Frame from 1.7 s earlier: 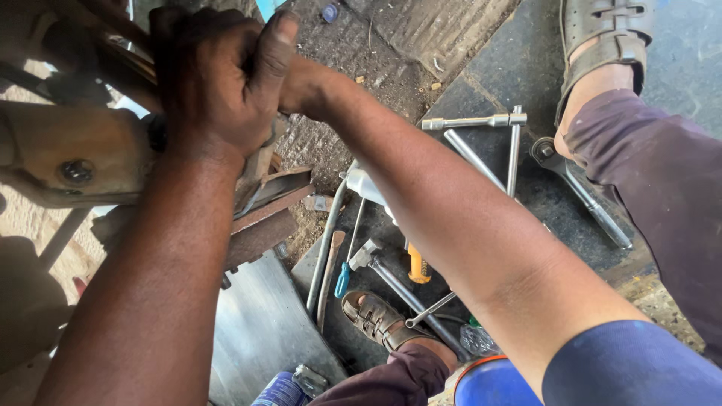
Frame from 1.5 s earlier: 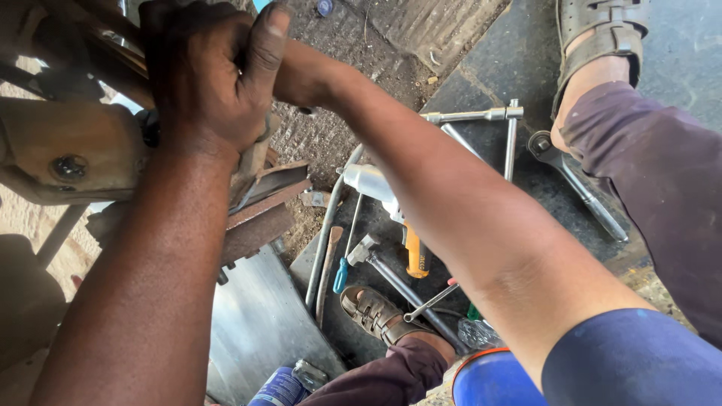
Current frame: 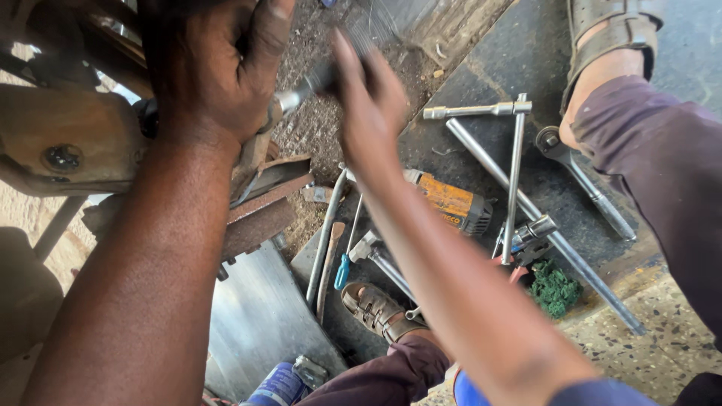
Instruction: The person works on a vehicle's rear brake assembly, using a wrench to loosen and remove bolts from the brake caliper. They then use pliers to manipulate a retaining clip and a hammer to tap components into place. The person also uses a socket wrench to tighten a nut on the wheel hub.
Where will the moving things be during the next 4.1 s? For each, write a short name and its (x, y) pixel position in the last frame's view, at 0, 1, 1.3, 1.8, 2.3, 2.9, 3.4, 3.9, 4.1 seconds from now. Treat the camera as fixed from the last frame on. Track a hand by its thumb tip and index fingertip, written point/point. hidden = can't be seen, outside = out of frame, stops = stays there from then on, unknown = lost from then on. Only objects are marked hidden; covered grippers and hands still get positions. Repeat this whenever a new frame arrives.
long silver ring wrench: (327, 77) (364, 56) (393, 119) (377, 162) (376, 157) (397, 98) (315, 41) (343, 21) (382, 80)
left hand: (269, 18)/(273, 14) (283, 3)/(267, 38) (276, 9)/(277, 21) (275, 13)/(278, 20) (277, 19)/(276, 15) (277, 7)/(250, 61) (295, 20)/(253, 72) (279, 20)/(250, 72) (284, 15)/(249, 73)
right hand: (332, 55)/(319, 55) (336, 66)/(343, 63) (352, 110)/(355, 104) (353, 147)/(352, 137) (352, 141)/(339, 134) (507, 31)/(452, 52) outside outside (416, 51)/(390, 57)

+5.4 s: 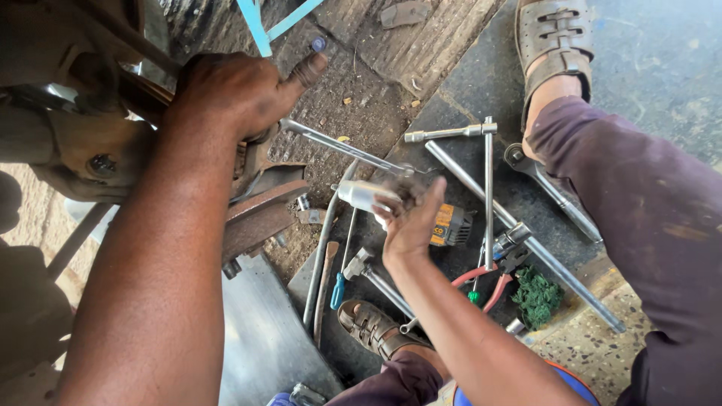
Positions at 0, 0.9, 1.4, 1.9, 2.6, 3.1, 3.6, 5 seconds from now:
long silver ring wrench: (347, 150) (336, 177) (336, 187) (348, 178) (372, 124) (347, 127) (344, 98) (304, 64)
rusty brake disc and hub assembly: (246, 214) (246, 214) (246, 214) (246, 214) (246, 214) (246, 214) (246, 214) (237, 197)
left hand: (316, 65)/(265, 89) (313, 60)/(262, 93) (305, 63)/(261, 100) (306, 81)/(256, 136) (293, 75)/(237, 62) (126, 22)/(138, 45) (143, 41)/(151, 60) (136, 66)/(130, 81)
right hand: (439, 184)/(403, 180) (391, 213)/(391, 229) (427, 200)/(393, 220) (504, 178)/(442, 210) (518, 50)/(449, 63) (499, 44)/(453, 74) outside (317, 17)/outside

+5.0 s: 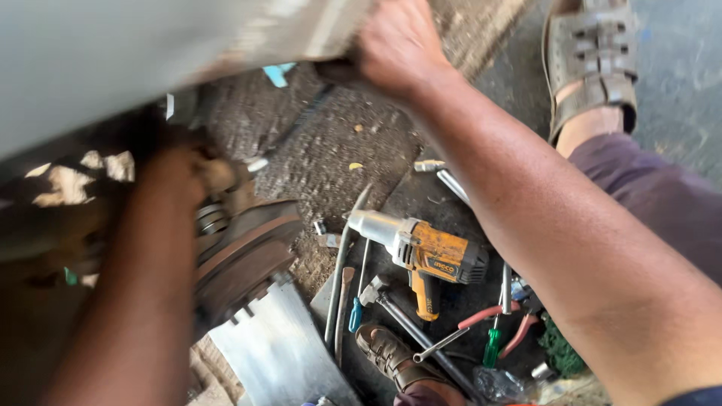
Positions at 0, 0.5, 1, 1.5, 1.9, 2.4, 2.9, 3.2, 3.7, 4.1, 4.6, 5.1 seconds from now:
long silver ring wrench: (310, 111) (334, 116) (354, 120) (361, 164) (359, 186) (359, 190) (358, 187) (353, 191) (356, 190) (351, 190) (350, 148) (345, 146)
rusty brake disc and hub assembly: (239, 254) (251, 240) (248, 247) (246, 241) (249, 247) (253, 244) (250, 241) (246, 247) (242, 252) (240, 259) (237, 243) (249, 238)
left hand: (152, 119)/(151, 129) (130, 91)/(120, 104) (132, 93)/(115, 104) (135, 95)/(115, 109) (136, 100)/(125, 114) (141, 100)/(131, 122) (141, 92)/(141, 107) (133, 89)/(162, 109) (150, 79)/(194, 95) (152, 78)/(197, 93) (151, 77)/(198, 91) (70, 166)/(124, 165)

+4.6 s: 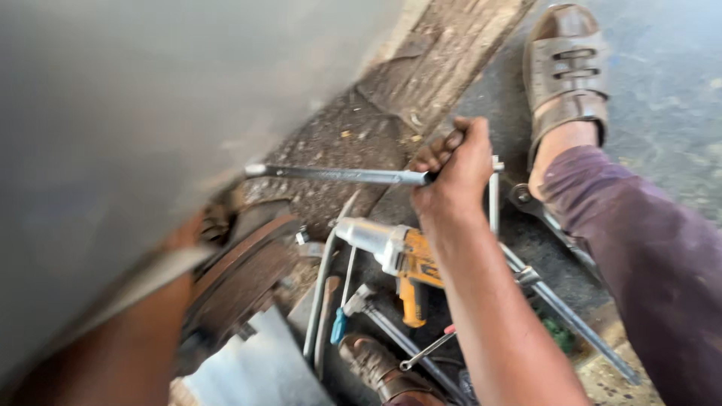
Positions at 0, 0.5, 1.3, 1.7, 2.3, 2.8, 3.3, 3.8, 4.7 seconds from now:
long silver ring wrench: (344, 176) (341, 175) (425, 198) (425, 198) (425, 198) (425, 198) (425, 198) (429, 197) (454, 216)
rusty brake disc and hub assembly: (235, 276) (242, 270) (240, 282) (227, 290) (224, 286) (221, 299) (220, 299) (232, 294) (239, 258)
left hand: (140, 107)/(188, 121) (47, 201)/(105, 198) outside/(97, 383) outside/(115, 345) (63, 375)/(119, 300) (88, 353)/(83, 304) (106, 338)/(117, 299) (123, 343)/(131, 312) (120, 307)/(136, 277)
right hand: (461, 123)/(459, 151) (363, 179)/(373, 186) (261, 160)/(259, 153) (211, 167)/(219, 151) (274, 160)/(258, 171) (384, 186)/(379, 193) (387, 195)/(386, 200) (432, 205)/(432, 202) (446, 222)/(462, 206)

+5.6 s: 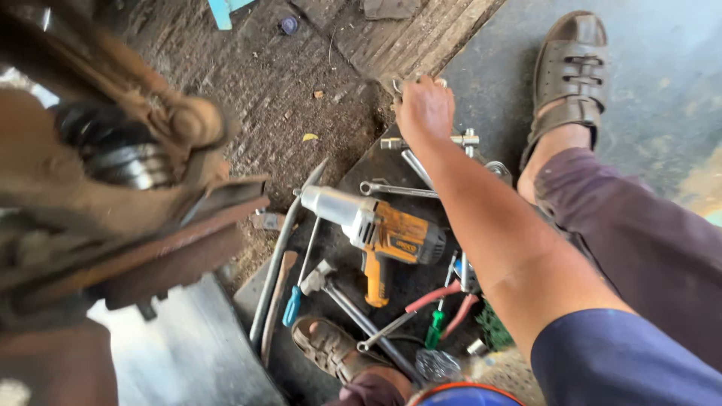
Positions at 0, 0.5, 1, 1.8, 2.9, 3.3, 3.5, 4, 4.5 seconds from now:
rusty brake disc and hub assembly: (141, 254) (148, 251) (150, 249) (139, 261) (116, 275) (146, 210) (156, 185) (97, 262) (234, 219)
small bent metal cotter pin: (397, 87) (327, 98) (274, 101) (264, 102) hidden hidden hidden hidden hidden
left hand: (30, 278)/(22, 259) (78, 255)/outside (113, 252)/outside (51, 269)/outside outside outside outside (21, 241)/(22, 231) (220, 89)/(185, 139)
right hand: (401, 106)/(407, 100) (323, 120)/(322, 112) (267, 112)/(260, 114) (249, 109)/(254, 113) (347, 115)/(356, 124) (402, 205)/(401, 199) (431, 226)/(435, 214) (422, 183)/(428, 169) (390, 128)/(389, 107)

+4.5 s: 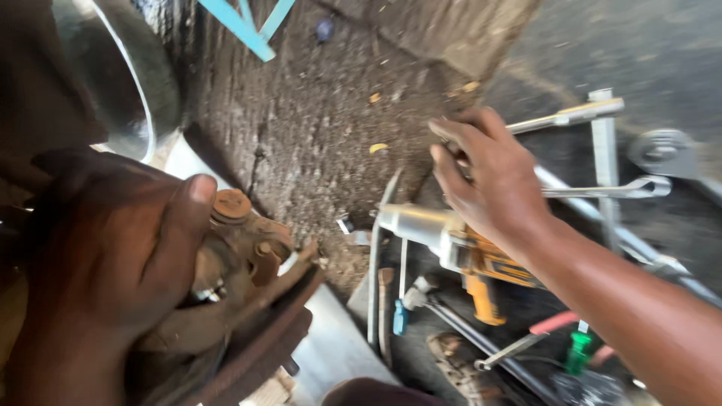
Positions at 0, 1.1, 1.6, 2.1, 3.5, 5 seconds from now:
long silver ring wrench: (558, 193) (558, 193) (558, 193) (558, 193) (367, 253) (330, 289)
rusty brake disc and hub assembly: (243, 333) (288, 287) (222, 288) (211, 321) (206, 338) (199, 333)
small bent metal cotter pin: hidden hidden (560, 83) (581, 74) stops
left hand: (200, 181)/(180, 236) (217, 179)/(212, 189) (233, 185)/(234, 186) (214, 183)/(239, 172) (242, 215)/(188, 233) (244, 193)/(187, 225)
right hand: (436, 155)/(434, 124) (478, 169)/(475, 141) (504, 141)/(509, 132) (503, 230)/(504, 223) (417, 296)/(402, 279) (385, 297)/(372, 297)

